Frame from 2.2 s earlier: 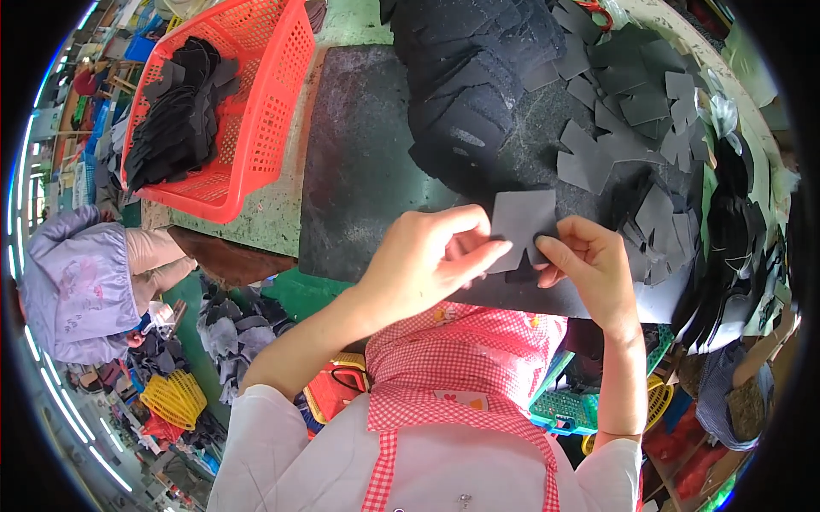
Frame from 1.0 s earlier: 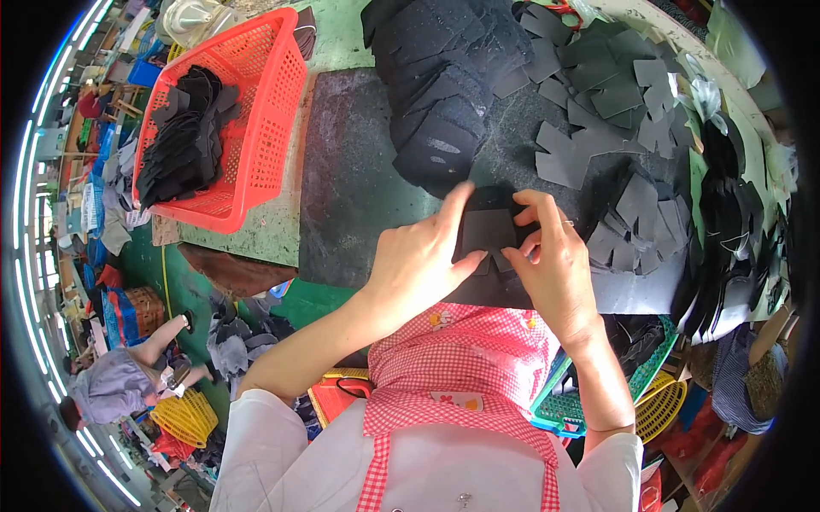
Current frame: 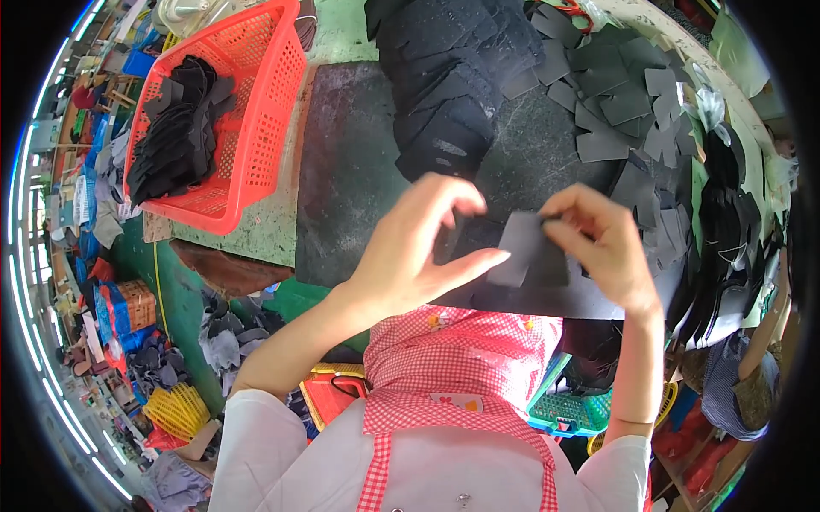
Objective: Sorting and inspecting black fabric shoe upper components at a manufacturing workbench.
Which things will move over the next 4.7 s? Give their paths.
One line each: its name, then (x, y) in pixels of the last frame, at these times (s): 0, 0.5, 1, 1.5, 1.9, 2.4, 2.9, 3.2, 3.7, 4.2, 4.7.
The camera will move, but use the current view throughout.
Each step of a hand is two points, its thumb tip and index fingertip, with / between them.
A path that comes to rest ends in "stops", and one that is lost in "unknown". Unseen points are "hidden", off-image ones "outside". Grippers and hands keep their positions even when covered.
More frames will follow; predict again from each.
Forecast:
gray notched fabric piece: (532, 250) (482, 276) (477, 280) (631, 253) (631, 253) hidden hidden hidden hidden hidden hidden
gray notched fabric piece: hidden hidden hidden hidden (643, 83) (562, 180) (489, 245) (487, 245) (485, 243) (483, 257) (509, 247)
black fabric shoe panel: (477, 250) (488, 243) (492, 243) (610, 242) hidden hidden hidden hidden hidden hidden hidden
black fabric shoe panel: hidden (444, 158) (444, 158) (468, 169) (473, 179) (494, 227) (493, 206) (493, 206) (493, 206) (494, 225) hidden
left hand: (486, 247)/(476, 209) (462, 272)/(442, 271) (461, 264)/(445, 253) (473, 206)/(489, 179) (483, 209)/(492, 189) (483, 292)/(501, 261) (465, 256)/(446, 260) (464, 256)/(446, 255) (462, 254)/(446, 253) (473, 221)/(446, 264) (490, 249)/(461, 263)
right hand: (547, 230)/(545, 216) (504, 274)/(513, 276) (503, 268)/(513, 245) (622, 81)/(635, 62) (633, 81)/(640, 80) (571, 163)/(571, 161) (511, 256)/(519, 263) (504, 259)/(520, 262) (508, 256)/(522, 253) (511, 275)/(522, 268) (531, 270)/(534, 272)

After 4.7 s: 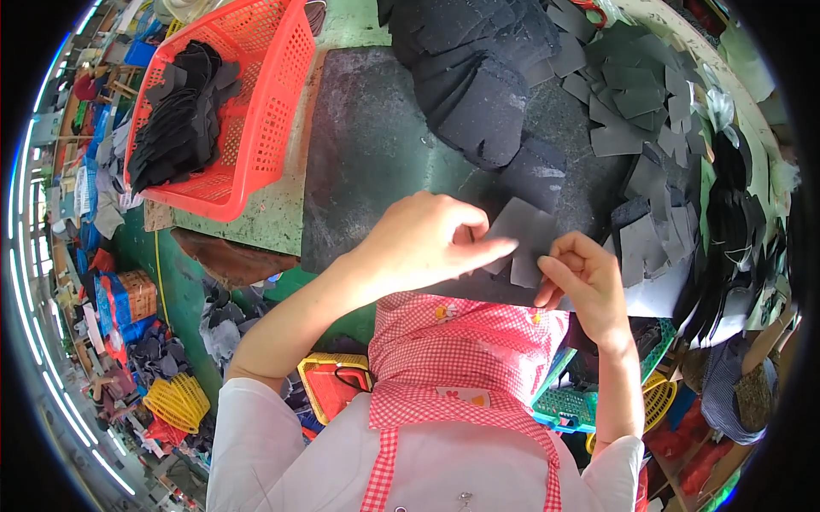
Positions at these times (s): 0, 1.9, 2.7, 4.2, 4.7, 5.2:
gray notched fabric piece: hidden (558, 193) (479, 247) (650, 227) stops
gray notched fabric piece: hidden hidden hidden (557, 221) (534, 221) (548, 209)
black fabric shoe panel: hidden hidden (481, 130) (499, 124) (492, 139) (489, 227)
left hand: (503, 241)/(473, 255) (500, 181)/(485, 129) (471, 232)/(450, 237) (514, 184)/(531, 160) (508, 157)/(502, 152) (496, 247)/(495, 219)
right hand: (543, 263)/(545, 265) (562, 192)/(569, 174) (507, 260)/(517, 259) (562, 211)/(548, 202) (523, 214)/(508, 202) (568, 186)/(542, 166)

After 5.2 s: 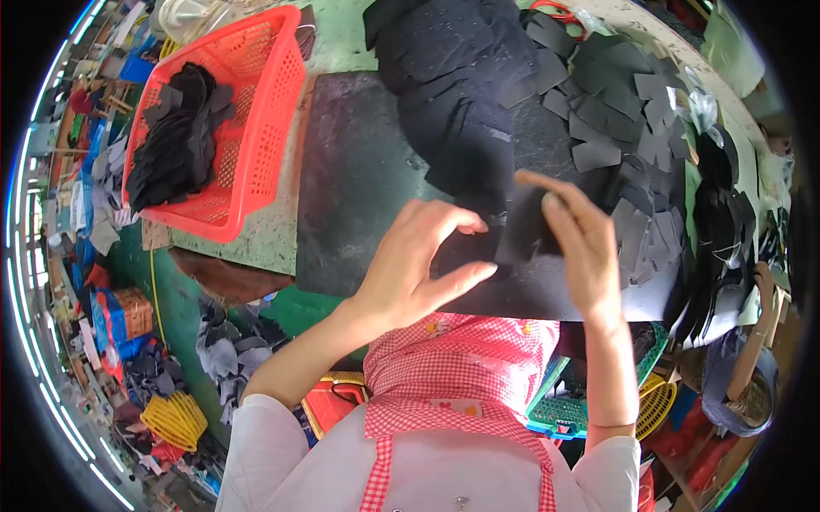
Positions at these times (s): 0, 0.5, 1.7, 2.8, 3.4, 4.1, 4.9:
gray notched fabric piece: (527, 224) (479, 249) (647, 236) stops
gray notched fabric piece: hidden hidden hidden (504, 182) (507, 254) (469, 252) (483, 237)
black fabric shoe panel: (471, 243) (478, 212) hidden hidden hidden hidden hidden
left hand: (479, 263)/(476, 236) (461, 257)/(442, 261) (516, 168)/(523, 110) (433, 88)/(447, 67) (490, 196)/(525, 234) (468, 234)/(462, 241) (465, 242)/(453, 243)
right hand: (546, 200)/(520, 183) (503, 250)/(510, 253) (639, 219)/(652, 192) (516, 159)/(511, 150) (517, 244)/(496, 226) (498, 265)/(497, 251) (500, 249)/(512, 259)

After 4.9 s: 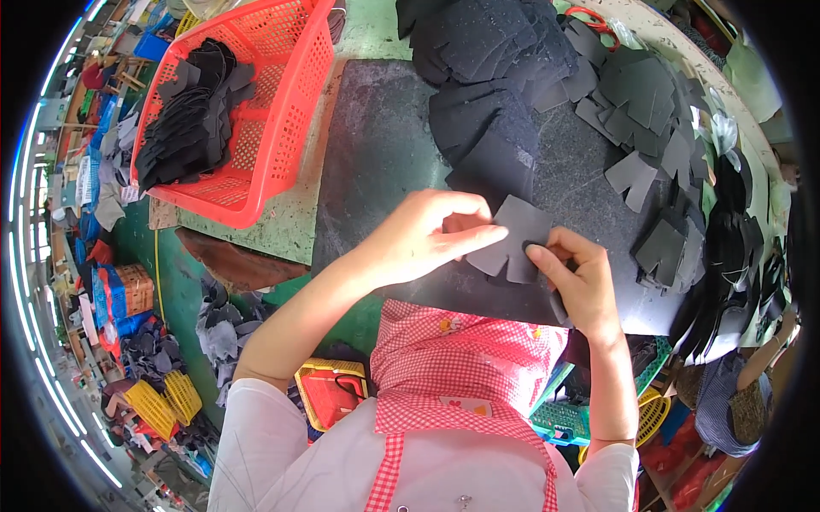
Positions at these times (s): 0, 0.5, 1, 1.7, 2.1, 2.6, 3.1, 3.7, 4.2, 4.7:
gray notched fabric piece: (511, 239) (499, 248) (644, 239) (649, 231) (649, 231) (649, 231) (649, 231) hidden hidden hidden
gray notched fabric piece: hidden hidden hidden (571, 258) (529, 242) (503, 241) (500, 237) (584, 244) (644, 249) (644, 249)
gray notched fabric piece: (632, 178) (632, 178) (632, 178) (632, 178) (632, 178) (632, 178) (632, 178) (616, 174) (538, 262) (505, 247)
black fabric shoe panel: (493, 166) (493, 166) (495, 173) (512, 239) (511, 209) (511, 209) (521, 213) hidden hidden hidden
left hand: (492, 243)/(480, 243) (480, 249)/(458, 246) (490, 216)/(517, 195) (521, 293)/(527, 262) (495, 248)/(487, 249) (476, 253)/(454, 252) (468, 256)/(501, 205) (501, 217)/(520, 195) (464, 145)/(475, 107) (487, 242)/(470, 241)
right hand: (526, 253)/(537, 263) (508, 264)/(528, 271) (657, 252)/(674, 237) (577, 200)/(568, 180) (538, 252)/(541, 257) (517, 244)/(530, 249) (512, 252)/(536, 231) (621, 179)/(639, 175) (546, 236)/(549, 231) (532, 244)/(534, 240)

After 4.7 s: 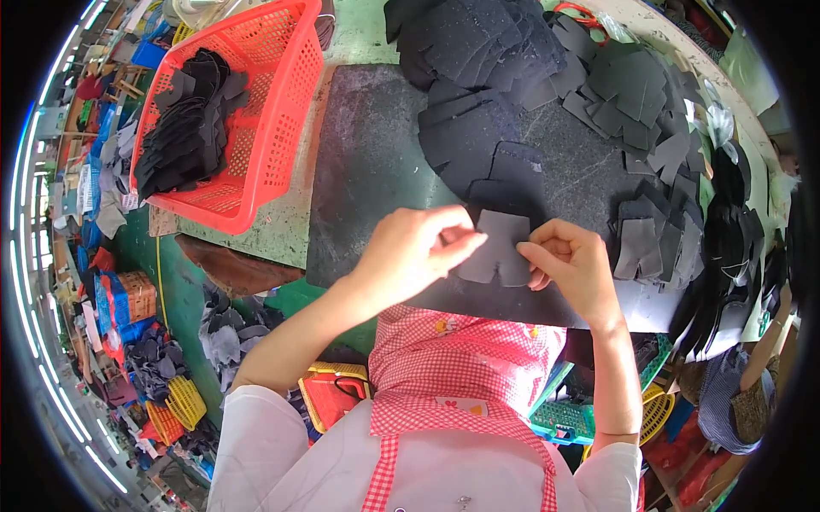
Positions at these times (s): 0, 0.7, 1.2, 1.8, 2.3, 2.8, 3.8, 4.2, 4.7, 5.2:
gray notched fabric piece: (497, 248) (494, 238) (494, 253) (640, 247) (640, 247) (640, 247) hidden hidden hidden hidden
gray notched fabric piece: hidden hidden hidden hidden (531, 269) (503, 262) (647, 252) stops
gray notched fabric piece: hidden hidden hidden hidden hidden hidden hidden (705, 149) (614, 180) (521, 254)
black fabric shoe panel: (515, 166) (515, 166) (509, 188) (500, 198) (508, 232) (503, 223) (503, 223) hidden hidden hidden
left hand: (478, 244)/(462, 242) (474, 229)/(460, 219) (485, 231)/(511, 176) (485, 233)/(505, 190) (503, 266)/(488, 253) (485, 267)/(461, 267) (448, 204)/(490, 167) (472, 149)/(472, 133) (499, 258)/(509, 233) (503, 252)/(478, 256)
right hand: (525, 244)/(527, 240) (511, 253)/(536, 234) (553, 258)/(575, 245) (681, 172)/(699, 163) (537, 261)/(539, 251) (525, 274)/(527, 281) (676, 229)/(693, 210) (692, 161)/(709, 146) (584, 181)/(573, 159) (541, 264)/(540, 247)

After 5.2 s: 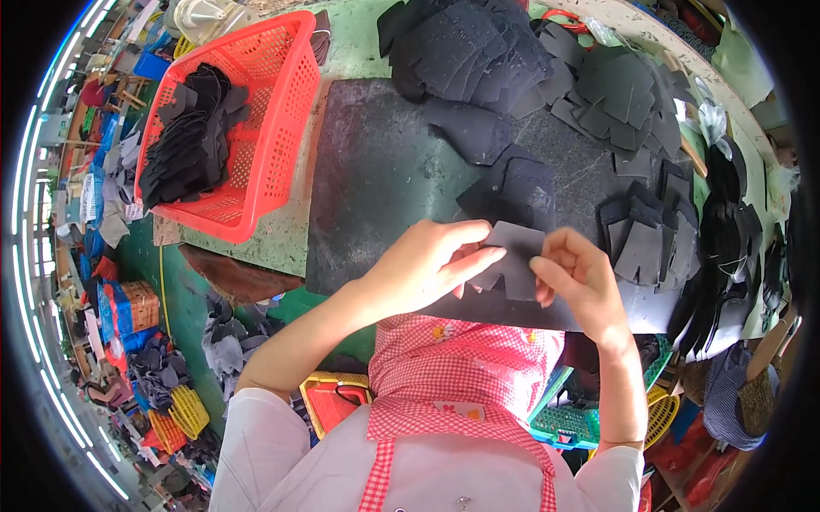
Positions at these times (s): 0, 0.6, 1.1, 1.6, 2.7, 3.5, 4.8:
gray notched fabric piece: (511, 259) (498, 254) (506, 257) (622, 249) (622, 249) (622, 249) hidden
gray notched fabric piece: hidden hidden hidden hidden (506, 240) (487, 254) (620, 246)
black fabric shoe panel: (528, 189) (528, 189) (528, 189) (500, 215) (510, 202) (500, 223) (626, 216)
black fabric shoe panel: hidden hidden hidden hidden (508, 180) (508, 180) (497, 240)
left hand: (494, 257)/(470, 262) (481, 262)/(459, 263) (480, 255)/(494, 218) (497, 263)/(522, 224) (487, 255)/(465, 259) (468, 248)/(474, 211) (484, 298)/(511, 277)
right hand: (532, 268)/(532, 251) (517, 262)/(528, 264) (515, 270)/(537, 239) (647, 119)/(653, 100) (525, 251)/(526, 246) (511, 258)/(518, 220) (642, 107)/(659, 98)

